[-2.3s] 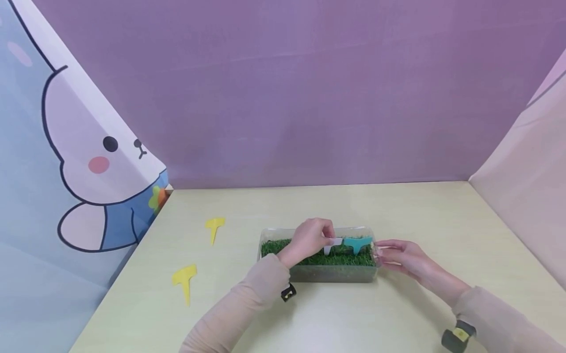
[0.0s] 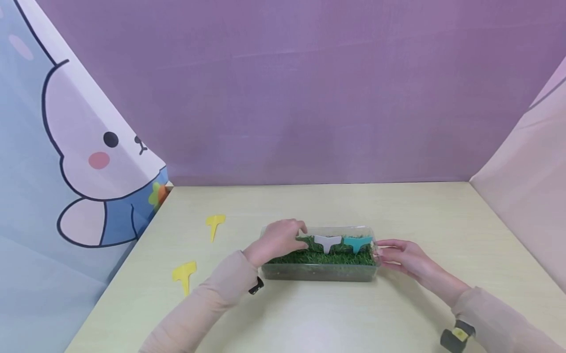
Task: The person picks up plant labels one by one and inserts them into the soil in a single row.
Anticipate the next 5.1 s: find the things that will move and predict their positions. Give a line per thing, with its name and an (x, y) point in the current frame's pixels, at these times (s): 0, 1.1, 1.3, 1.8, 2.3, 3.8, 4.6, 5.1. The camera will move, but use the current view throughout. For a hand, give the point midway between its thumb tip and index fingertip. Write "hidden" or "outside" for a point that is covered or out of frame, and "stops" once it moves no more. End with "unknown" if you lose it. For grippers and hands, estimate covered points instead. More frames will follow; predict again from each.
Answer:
left hand: (306, 241) (262, 241) (249, 240) (223, 247) (205, 250) (192, 268) stops

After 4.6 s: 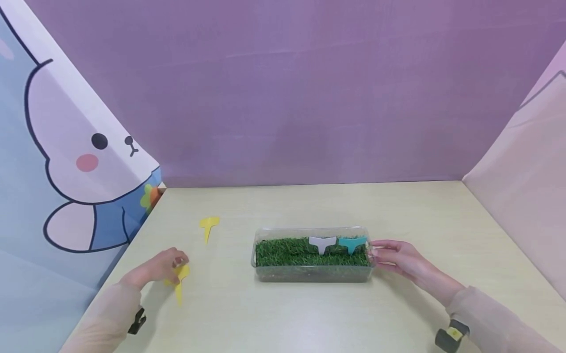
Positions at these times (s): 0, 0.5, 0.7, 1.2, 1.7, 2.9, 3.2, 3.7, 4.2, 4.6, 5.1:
yellow T-shaped plant label: (178, 277) (178, 277) (179, 276) (182, 272) (184, 271) (210, 253) (219, 247) (228, 235) (236, 227) (250, 224) (268, 227)
left hand: (182, 273) (183, 274) (181, 275) (184, 272) (187, 264) (213, 245) (222, 240) (231, 229) (240, 221) (253, 218) (272, 220)

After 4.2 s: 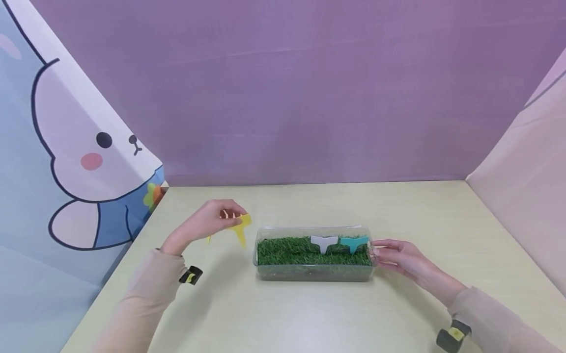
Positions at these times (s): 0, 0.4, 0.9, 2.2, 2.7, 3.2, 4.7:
yellow T-shaped plant label: (239, 226) (253, 222) (270, 225) (291, 236) (294, 239) stops
left hand: (242, 219) (256, 216) (274, 219) (297, 231) (299, 236) stops

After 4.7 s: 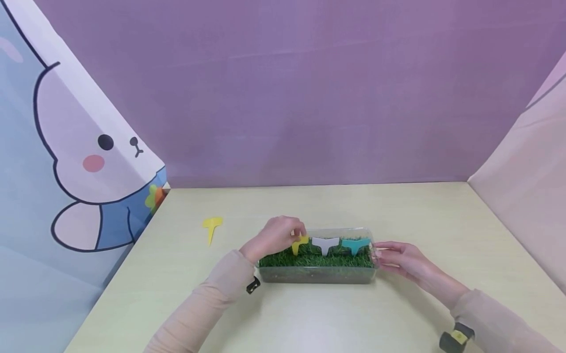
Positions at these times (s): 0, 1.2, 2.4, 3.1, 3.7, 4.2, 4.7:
left hand: (301, 239) (303, 240) (265, 225) (231, 219) (215, 220) stops

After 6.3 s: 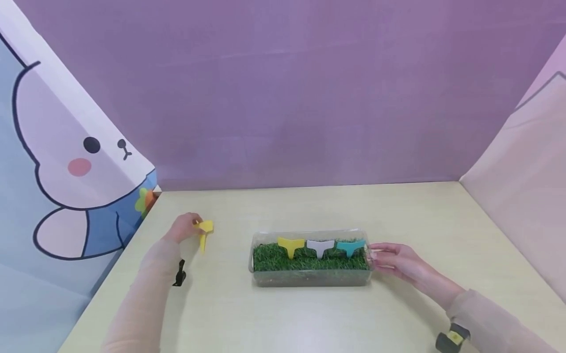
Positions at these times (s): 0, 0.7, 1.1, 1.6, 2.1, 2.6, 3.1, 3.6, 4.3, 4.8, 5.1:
yellow T-shaped plant label: (204, 229) (204, 227) (205, 228) (208, 232) (215, 227) (224, 225) (231, 220) (248, 222) (261, 234) (262, 238) (261, 239)
left hand: (201, 229) (202, 223) (203, 223) (207, 225) (214, 222) (223, 221) (231, 216) (246, 220) (257, 232) (260, 237) (260, 238)

